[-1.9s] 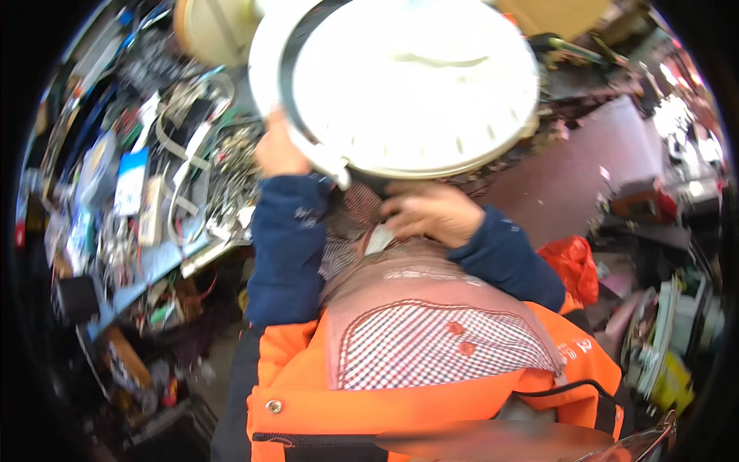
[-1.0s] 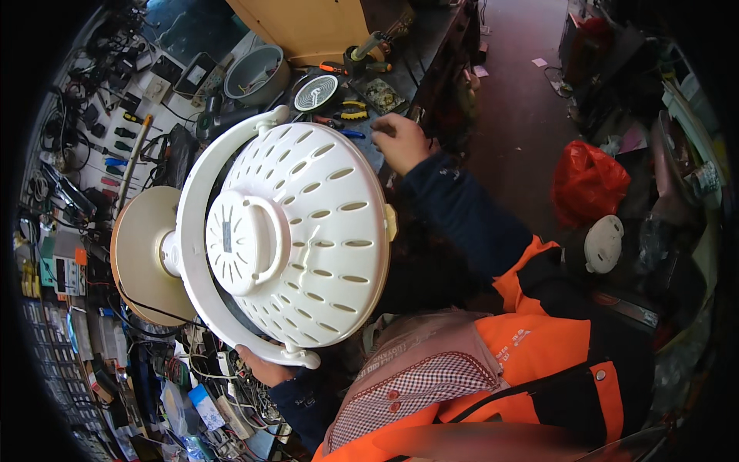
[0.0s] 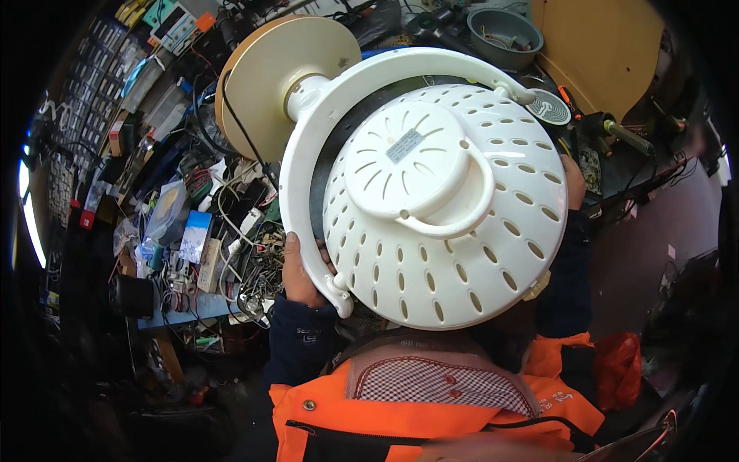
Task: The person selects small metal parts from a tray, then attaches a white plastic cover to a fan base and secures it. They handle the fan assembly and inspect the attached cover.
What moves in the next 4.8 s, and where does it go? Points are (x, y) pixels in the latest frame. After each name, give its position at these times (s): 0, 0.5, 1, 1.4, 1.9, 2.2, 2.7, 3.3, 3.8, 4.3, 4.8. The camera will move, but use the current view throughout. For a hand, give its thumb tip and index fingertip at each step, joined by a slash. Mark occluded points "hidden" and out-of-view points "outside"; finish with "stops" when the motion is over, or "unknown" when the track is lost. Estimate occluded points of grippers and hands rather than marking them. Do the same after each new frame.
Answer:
white fan assembly with slotted cover and round base: (421, 191) (416, 187) (399, 199) (405, 181) (412, 172) (418, 175) (417, 176) (416, 176) (417, 172) (411, 195) (398, 213)
left hand: (283, 232)/(318, 243) (303, 229)/(326, 241) (308, 226)/(333, 238) (326, 226)/(349, 223) (332, 233)/(352, 225) (333, 240)/(352, 232) (330, 241)/(348, 233) (329, 241)/(349, 235) (327, 233)/(353, 231) (313, 220)/(344, 210) (306, 217)/(339, 199)
right hand: (545, 164)/(551, 156) (556, 158)/(563, 153) (544, 292)/(524, 247) (513, 293)/(518, 249) (524, 303)/(525, 259) (529, 306)/(530, 257) (528, 310)/(532, 257) (523, 309)/(527, 255) (513, 303)/(517, 252) (511, 291)/(512, 258) (356, 301)/(362, 308)

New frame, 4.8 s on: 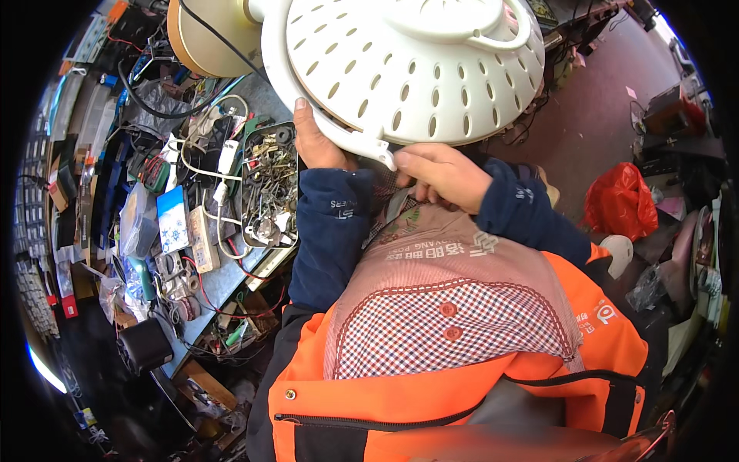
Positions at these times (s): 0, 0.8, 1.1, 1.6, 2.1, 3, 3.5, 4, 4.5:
white fan assembly with slotted cover and round base: (398, 58) (391, 56) (398, 60) (399, 65) (393, 76) (328, 80) (334, 82) (344, 78) (345, 75)
soldering iron stand with solder tray: hidden hidden hidden hidden hidden (537, 2) (537, 2) (565, 21) (550, 13)
left hand: (298, 102)/(322, 82) (308, 98)/(338, 88) (346, 120)/(367, 123) (336, 126)/(344, 108) (320, 132)/(315, 110) (252, 184)/(257, 159) (297, 194)/(255, 188) (298, 192)/(259, 189) (297, 190)/(264, 184)
right hand: (394, 159)/(395, 178) (393, 146)/(396, 173) (388, 149)/(388, 178) (372, 169)/(374, 184) (526, 124)/(515, 129) (527, 19)/(530, 15) (514, 12)/(518, 3) (556, 32)/(578, 21) (541, 27)/(562, 14)

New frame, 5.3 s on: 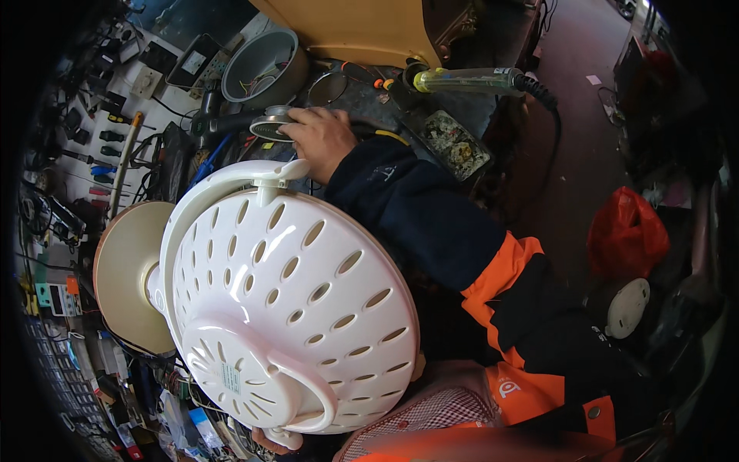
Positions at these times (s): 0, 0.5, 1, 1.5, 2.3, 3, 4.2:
white fan assembly with slotted cover and round base: (275, 306) (273, 308) (282, 304) (281, 304) (194, 327) (235, 304) (277, 341)
round metal disc with white spiral pattern: (275, 126) (272, 160) (272, 160) (272, 160) (272, 160) hidden hidden
left hand: (278, 429)/(254, 423) (270, 432)/(247, 421) (283, 428)/(256, 423) (279, 425)/(253, 421) (178, 416)/(190, 392) (176, 409)/(189, 385) (266, 393)/(279, 372)
right hand: (299, 142)/(284, 127) (320, 131)/(317, 111) (349, 142)/(345, 122) (342, 100)/(334, 89) (293, 449)/(269, 344) (354, 214)/(349, 206) (309, 423)/(302, 417)

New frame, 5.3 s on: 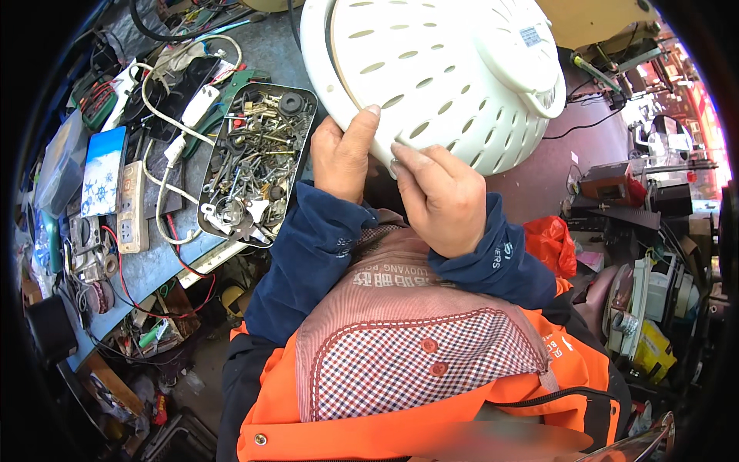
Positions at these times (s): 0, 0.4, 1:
white fan assembly with slotted cover and round base: (433, 69) (438, 74) (420, 47)
left hand: (369, 106)/(378, 110) (363, 111)/(373, 116) (309, 105)/(315, 87)
right hand: (403, 167)/(398, 150) (431, 177)/(429, 158) (526, 106)/(524, 102)

